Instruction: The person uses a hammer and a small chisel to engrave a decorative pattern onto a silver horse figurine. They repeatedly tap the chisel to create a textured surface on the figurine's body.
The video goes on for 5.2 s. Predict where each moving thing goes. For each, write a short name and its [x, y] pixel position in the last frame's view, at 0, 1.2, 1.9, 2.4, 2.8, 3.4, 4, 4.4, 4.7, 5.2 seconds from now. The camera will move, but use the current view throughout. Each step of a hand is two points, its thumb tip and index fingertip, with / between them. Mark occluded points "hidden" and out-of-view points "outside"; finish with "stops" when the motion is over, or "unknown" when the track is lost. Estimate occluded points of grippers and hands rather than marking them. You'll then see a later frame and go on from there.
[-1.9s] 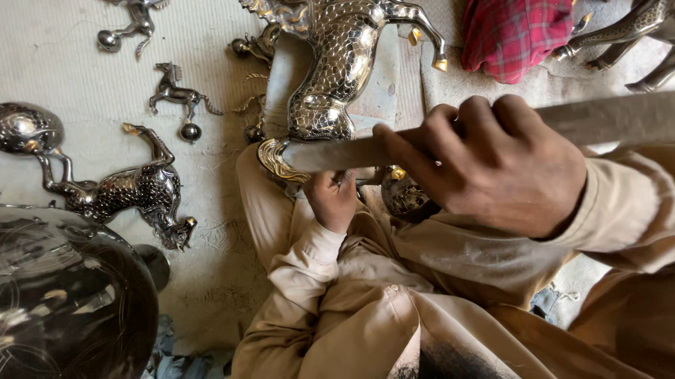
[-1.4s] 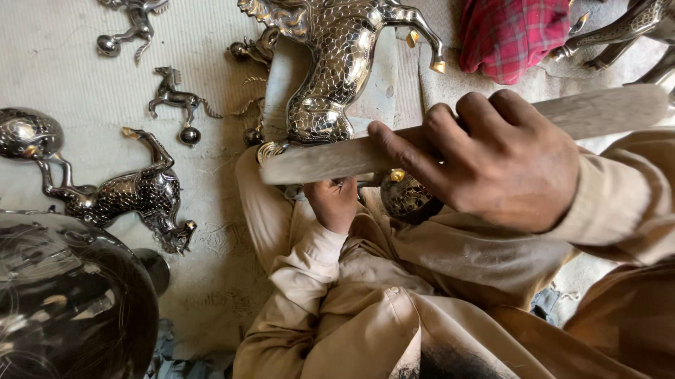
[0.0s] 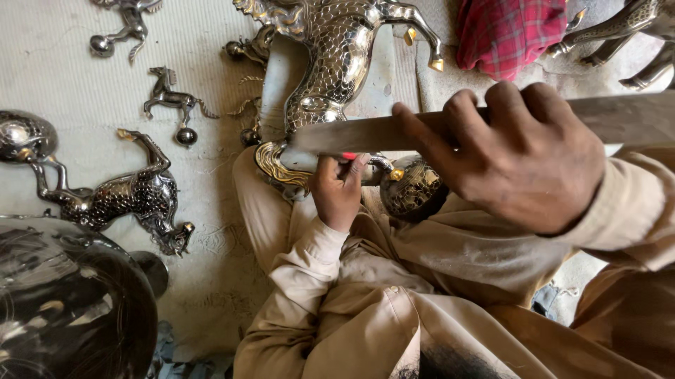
flat wooden mallet stick: [490, 125] [485, 131] [515, 133] [495, 141] [509, 140] [509, 127] [518, 94] [473, 57] [470, 74] [469, 72]
small chisel with red band: [348, 157] [349, 167] [365, 151] [353, 169] [312, 178] [264, 189] [269, 164] [291, 140] [340, 110] [345, 113]
left hand: [365, 157]/[351, 158] [371, 155]/[356, 151] [377, 153]/[365, 152] [378, 157]/[368, 149] [378, 158]/[370, 150] [276, 186]/[279, 181] [282, 164]/[285, 161] [305, 145]/[298, 133] [351, 125]/[344, 98] [352, 128]/[354, 97]
right hand: [450, 136]/[406, 101] [470, 141]/[425, 104] [487, 133]/[450, 94] [482, 144]/[450, 107] [502, 151]/[472, 113] [521, 126]/[491, 91] [525, 109]/[499, 58] [458, 94]/[463, 54] [455, 105]/[443, 54] [471, 84]/[447, 37]

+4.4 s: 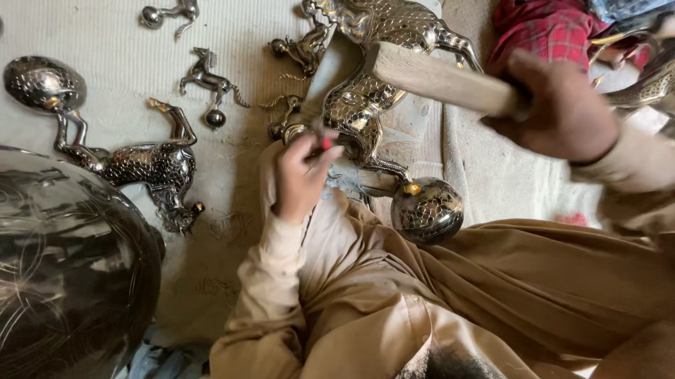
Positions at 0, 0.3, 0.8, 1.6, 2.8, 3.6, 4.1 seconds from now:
flat wooden mallet stick: [506, 100] [502, 113] [499, 113] [507, 102] [505, 102] [499, 105] [509, 106]
small chisel with red band: [325, 141] [374, 124] [378, 127] [382, 129] [380, 133] stops
left hand: [337, 148]/[333, 136] [381, 139]/[381, 114] [381, 142]/[390, 114] [386, 141]/[387, 127] [384, 147]/[385, 130] stops
right hand: [487, 129]/[498, 96] [483, 138]/[482, 91] [498, 124]/[487, 79] [508, 111]/[490, 75] [496, 116]/[483, 72] [500, 114]/[481, 75] [504, 117]/[489, 74]

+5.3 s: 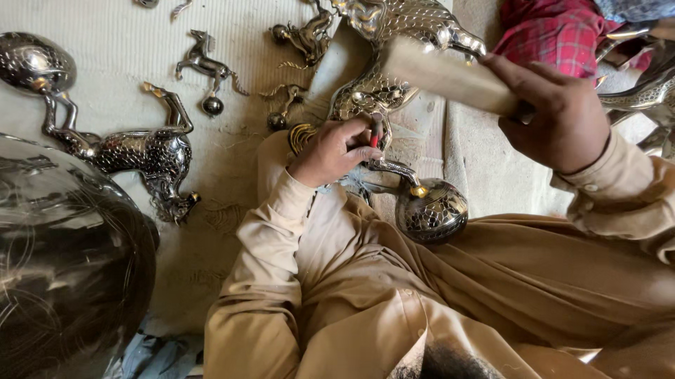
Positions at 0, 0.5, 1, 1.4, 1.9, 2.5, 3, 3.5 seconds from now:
flat wooden mallet stick: [506, 95] [507, 96] [506, 92] [485, 81] [496, 96] [460, 99] [478, 104] [489, 121]
small chisel with red band: [374, 139] [368, 137] [366, 138] [362, 135] [364, 137] [361, 144] [361, 147] [362, 155]
left hand: [380, 154]/[379, 133] [379, 151]/[372, 135] [379, 150]/[367, 134] [377, 147]/[362, 136] [376, 145]/[364, 138] [375, 150]/[362, 140] [374, 152]/[362, 148] [374, 158]/[362, 154]
right hand: [501, 108]/[481, 65] [507, 103]/[484, 61] [488, 104]/[446, 68] [486, 97]/[446, 55] [475, 98]/[437, 64] [471, 104]/[432, 63] [488, 109]/[439, 75] [468, 123]/[425, 90]

